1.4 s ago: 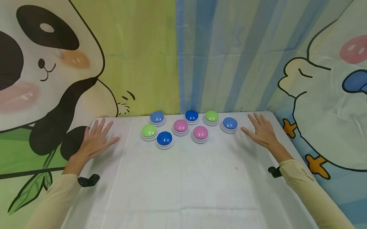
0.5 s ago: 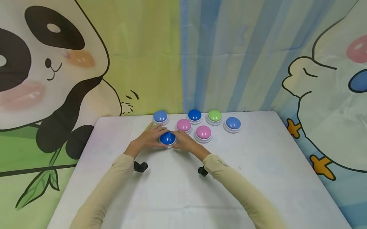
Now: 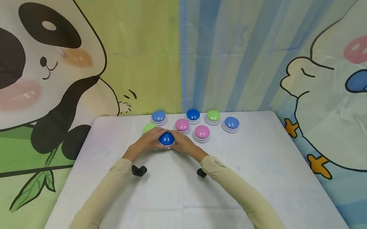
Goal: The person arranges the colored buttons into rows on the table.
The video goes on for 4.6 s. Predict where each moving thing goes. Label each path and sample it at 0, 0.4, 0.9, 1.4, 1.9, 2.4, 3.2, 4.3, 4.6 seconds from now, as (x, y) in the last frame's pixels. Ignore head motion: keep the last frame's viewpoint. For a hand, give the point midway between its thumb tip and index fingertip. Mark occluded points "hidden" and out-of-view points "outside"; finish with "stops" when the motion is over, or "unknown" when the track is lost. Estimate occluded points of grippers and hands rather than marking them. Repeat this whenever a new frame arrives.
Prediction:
dark blue button: (166, 139) (160, 146) (155, 152) stops
left hand: (166, 140) (159, 147) (156, 154) (157, 154) (157, 154) (158, 150) (180, 124) (191, 117) (191, 116)
right hand: (167, 139) (159, 146) (155, 153) (156, 154) (157, 154) (164, 152) (189, 119) (194, 117) (194, 116)

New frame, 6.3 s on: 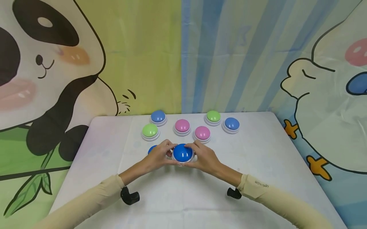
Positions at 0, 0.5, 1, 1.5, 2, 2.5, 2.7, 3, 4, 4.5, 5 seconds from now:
dark blue button: (182, 153) (168, 173) (151, 179) (153, 183) stops
left hand: (177, 155) (163, 175) (148, 182) (149, 186) (150, 186) (150, 186) (148, 182) (149, 171) (151, 139) (148, 129) (148, 131)
right hand: (182, 157) (167, 176) (150, 183) (151, 188) (151, 187) (154, 187) (157, 184) (160, 175) (159, 142) (156, 131) (151, 131)

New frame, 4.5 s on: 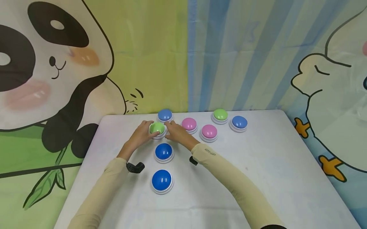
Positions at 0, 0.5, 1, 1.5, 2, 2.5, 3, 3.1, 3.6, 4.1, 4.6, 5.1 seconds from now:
green button: (157, 130) (156, 129) (156, 129) (156, 130) (160, 130) (171, 131) (182, 137) (184, 139) (192, 151) stops
left hand: (155, 128) (155, 130) (155, 130) (155, 130) (159, 130) (169, 132) (180, 138) (183, 140) (191, 152) stops
right hand: (163, 130) (158, 129) (158, 130) (158, 130) (161, 130) (171, 132) (182, 138) (185, 141) (192, 153) stops

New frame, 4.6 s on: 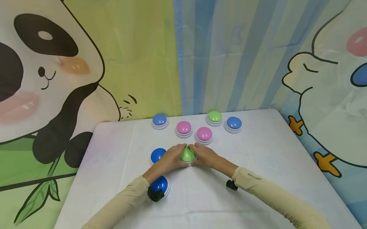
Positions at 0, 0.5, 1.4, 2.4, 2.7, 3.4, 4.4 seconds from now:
left hand: (187, 155) (187, 155) (186, 148) (178, 126) stops
right hand: (188, 157) (188, 156) (191, 151) (180, 130) (179, 130) (180, 129) (181, 126)

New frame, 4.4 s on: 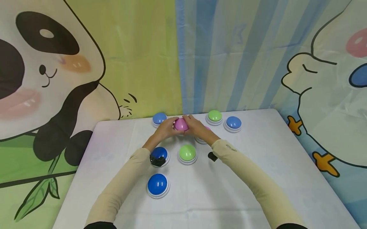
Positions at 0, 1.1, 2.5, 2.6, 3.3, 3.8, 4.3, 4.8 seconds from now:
pink button: (181, 125) (185, 130) (190, 152) (190, 154) (190, 168) (190, 174) (189, 177) (190, 179)
left hand: (180, 126) (183, 131) (189, 154) (189, 156) (190, 171) (190, 177) (190, 179) (190, 181)
right hand: (181, 125) (184, 132) (190, 156) (190, 157) (190, 172) (189, 179) (189, 181) (190, 183)

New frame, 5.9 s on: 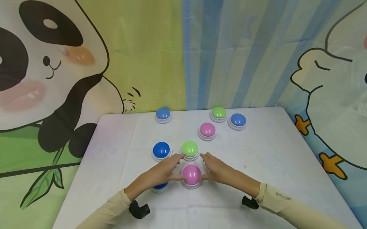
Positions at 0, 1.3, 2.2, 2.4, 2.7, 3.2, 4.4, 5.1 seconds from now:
light blue button: (163, 114) (163, 115) (162, 115) (162, 114) (162, 115) (165, 114) (183, 126) (196, 144)
left hand: (185, 167) (156, 114) (159, 114) (160, 114) (160, 114) (162, 114) (181, 128) (196, 147)
right hand: (198, 168) (168, 114) (164, 114) (164, 114) (164, 115) (165, 114) (184, 128) (197, 149)

